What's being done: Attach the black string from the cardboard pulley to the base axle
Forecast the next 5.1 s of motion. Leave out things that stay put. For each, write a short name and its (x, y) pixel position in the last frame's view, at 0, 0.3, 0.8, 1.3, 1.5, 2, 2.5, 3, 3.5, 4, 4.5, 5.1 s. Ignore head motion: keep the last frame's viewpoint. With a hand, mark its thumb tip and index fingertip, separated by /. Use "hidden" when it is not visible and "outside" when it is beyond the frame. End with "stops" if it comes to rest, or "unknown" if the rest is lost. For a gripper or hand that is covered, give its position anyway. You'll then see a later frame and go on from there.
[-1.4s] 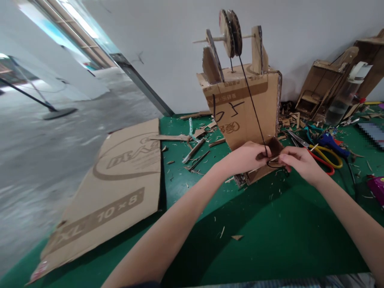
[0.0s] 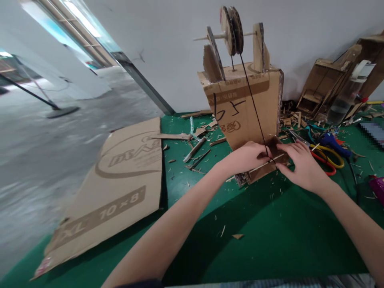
left hand: (268, 159)/(271, 161) (270, 158)/(273, 162) (267, 152)/(267, 159) (267, 151)/(266, 159) (267, 151)/(267, 159) (268, 164)/(273, 160) (264, 161)/(275, 158) (267, 166)/(272, 162) (266, 166)/(270, 165) (265, 166)/(264, 168) (266, 167)/(264, 169) (263, 162)/(265, 163)
right hand: (280, 163)/(276, 149) (277, 160)/(276, 163) (277, 172)/(277, 175) (277, 176)/(272, 178) (278, 176)/(273, 176) (281, 168)/(282, 170) (279, 163)/(280, 163) (271, 175)/(270, 175) (268, 178)/(267, 179) (271, 175)/(270, 174) (269, 178)/(267, 173) (269, 178)/(269, 177)

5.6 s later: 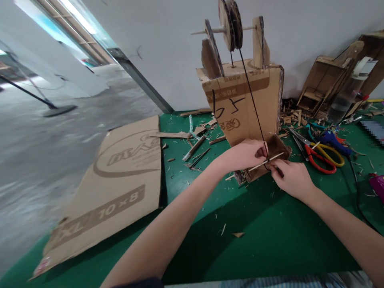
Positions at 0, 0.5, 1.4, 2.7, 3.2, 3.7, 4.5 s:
left hand: (265, 159)/(266, 158) (268, 163)/(271, 151) (273, 154)/(272, 157) (265, 162)/(272, 162) stops
right hand: (274, 168)/(272, 168) (265, 167)/(266, 171) (275, 167)/(279, 172) (282, 160)/(278, 161) (287, 158)/(284, 159) (300, 145)/(296, 141) (333, 127)/(329, 126)

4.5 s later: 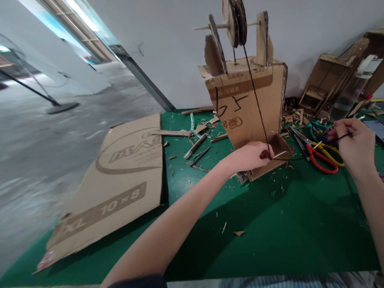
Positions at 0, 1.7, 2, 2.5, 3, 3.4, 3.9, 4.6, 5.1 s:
left hand: (269, 162)/(273, 161) (270, 160)/(273, 162) (268, 161)/(272, 161) (269, 159)/(272, 161) (270, 157)/(272, 160) (270, 155)/(272, 158) (270, 165)/(267, 166) (269, 163)/(267, 165) (268, 163)/(268, 162)
right hand: (336, 126)/(331, 126) (331, 149)/(331, 142) (276, 171)/(278, 160) (272, 165)/(278, 161) (276, 166)/(276, 168) (275, 168)/(275, 170) (273, 169)/(275, 170) (276, 169)/(277, 170) (276, 164)/(274, 156)

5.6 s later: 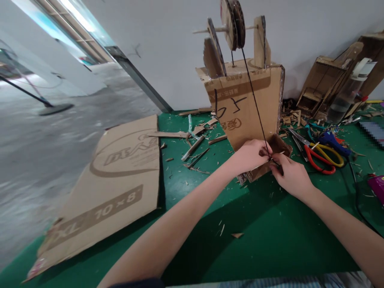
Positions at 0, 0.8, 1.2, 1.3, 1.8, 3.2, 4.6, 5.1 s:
left hand: (266, 159)/(272, 157) (267, 158)/(271, 153) (267, 161)/(272, 156) (267, 161)/(271, 156) (266, 157)/(271, 162) (266, 161)/(265, 163) stops
right hand: (273, 166)/(272, 159) (274, 160)/(270, 156) (274, 162)/(273, 161) (275, 164)/(275, 164) (278, 169)/(276, 171) (272, 164)/(270, 166) (271, 161)/(269, 162) (271, 162)/(272, 165)

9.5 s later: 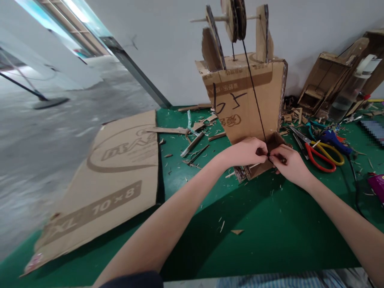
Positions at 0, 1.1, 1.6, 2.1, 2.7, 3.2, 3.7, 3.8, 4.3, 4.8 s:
right hand: (272, 158)/(270, 160) (272, 160)/(272, 160) (280, 157)/(274, 158) (284, 155)/(286, 158) (284, 144)/(287, 148) (291, 143)/(292, 146) (314, 126)/(317, 132) (319, 130)/(322, 133) (279, 158)/(274, 144) (277, 159)/(275, 162)

